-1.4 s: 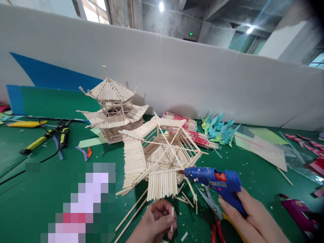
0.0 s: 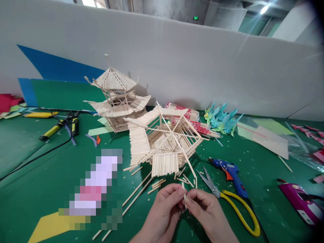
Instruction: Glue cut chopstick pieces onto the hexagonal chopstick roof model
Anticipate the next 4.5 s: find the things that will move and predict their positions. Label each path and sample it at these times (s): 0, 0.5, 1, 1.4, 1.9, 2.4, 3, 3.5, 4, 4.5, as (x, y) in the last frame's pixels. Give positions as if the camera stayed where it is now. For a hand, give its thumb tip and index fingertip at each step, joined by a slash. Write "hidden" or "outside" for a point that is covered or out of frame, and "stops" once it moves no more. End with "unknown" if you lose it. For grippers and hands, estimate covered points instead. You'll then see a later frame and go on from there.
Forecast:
short cut chopstick piece: (184, 192) (184, 175) (194, 170) (180, 159) (178, 158) (178, 158) (178, 163) stops
left hand: (185, 190)/(184, 193) (178, 185)/(178, 183) (179, 186)/(179, 188) (175, 186)/(175, 191) (175, 188)/(175, 196) (183, 183)/(187, 180) (183, 178)/(186, 171) stops
right hand: (185, 200)/(185, 211) (184, 180)/(188, 191) (195, 179)/(205, 189) (185, 164)/(192, 170) (184, 162)/(190, 168) (183, 161)/(189, 168) (193, 159)/(195, 164) (182, 164)/(182, 169) (183, 164)/(181, 169) (185, 167)/(181, 172)

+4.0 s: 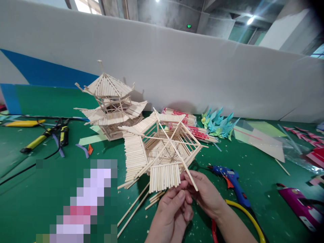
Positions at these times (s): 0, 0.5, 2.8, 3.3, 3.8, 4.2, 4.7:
right hand: (184, 177)/(182, 181) (186, 179)/(182, 184) (181, 194)/(180, 175) (195, 213)/(190, 196) (205, 234)/(198, 218) (195, 226)/(189, 211) (185, 224)/(181, 233)

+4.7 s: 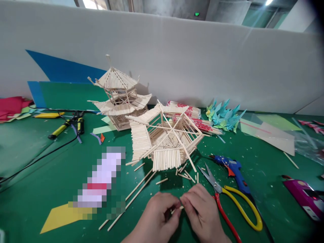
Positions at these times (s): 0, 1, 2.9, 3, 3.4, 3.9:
blue hot glue gun: (232, 166) (231, 165) hidden (218, 158) stops
short cut chopstick piece: (181, 208) (181, 182) (184, 193) stops
left hand: (178, 208)/(179, 221) (182, 178)/(182, 183) (185, 192)/(184, 194) stops
right hand: (183, 199)/(179, 205) (233, 175)/(237, 171) unknown

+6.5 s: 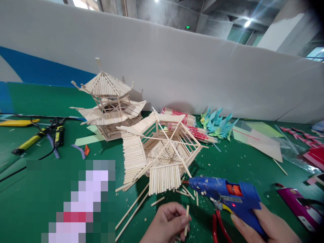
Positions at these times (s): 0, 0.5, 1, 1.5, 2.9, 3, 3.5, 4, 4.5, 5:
blue hot glue gun: hidden hidden (235, 179) (224, 175) stops
short cut chopstick piece: (187, 220) (187, 221) (187, 221) (185, 217) (195, 207) (204, 195) (186, 171) (183, 172) stops
left hand: (188, 218)/(186, 221) (188, 218)/(186, 221) (188, 218)/(187, 222) (185, 213)/(186, 218) (181, 206)/(183, 206) (182, 205)/(183, 206) (181, 204)/(181, 206) (180, 200)/(180, 203) (181, 199)/(182, 194) (185, 199)/(187, 192)

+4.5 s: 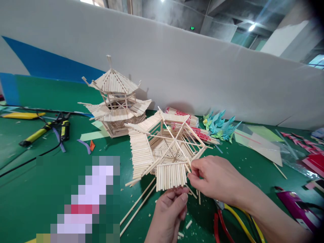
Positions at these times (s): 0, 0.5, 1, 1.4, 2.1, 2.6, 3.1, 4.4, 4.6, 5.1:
left hand: (188, 195)/(187, 191) (192, 195)/(192, 189) (191, 191)/(193, 192) (191, 184)/(197, 187) (192, 185)/(195, 187) (193, 185)/(193, 189) (194, 185)/(194, 189) (183, 216)/(188, 222) (166, 213)/(173, 212) (155, 207)/(160, 204)
right hand: (195, 174)/(204, 182) (193, 174)/(201, 182) (195, 171)/(202, 182) (199, 168)/(204, 174) (196, 168)/(187, 176) (199, 168)/(188, 172) (200, 168)/(188, 172) (209, 206)/(211, 222) (207, 216)/(209, 236) (209, 229)/(205, 238)

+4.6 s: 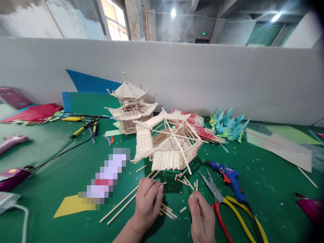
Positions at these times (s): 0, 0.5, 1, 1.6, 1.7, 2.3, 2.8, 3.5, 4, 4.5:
short cut chopstick piece: (164, 183) (164, 183) (164, 183) (164, 183) (164, 183) (164, 183) (164, 183) (164, 183) (173, 188) (180, 183)
left hand: (159, 190)/(165, 190) (151, 185)/(155, 183) (150, 182)/(153, 175) (154, 177)/(153, 164) (154, 176)/(152, 163) (154, 173)/(155, 163) (154, 175)/(153, 162) (161, 184)/(163, 190) (173, 186)/(173, 193) (180, 183)/(179, 188)
right hand: (192, 197)/(194, 215) (193, 206)/(190, 214) (192, 195)/(192, 189) (177, 175)/(174, 173) (176, 173)/(173, 172) (176, 170)/(172, 171) (176, 170)/(173, 166) (185, 203)/(184, 198) (179, 196)/(174, 201) (179, 192)/(178, 203)

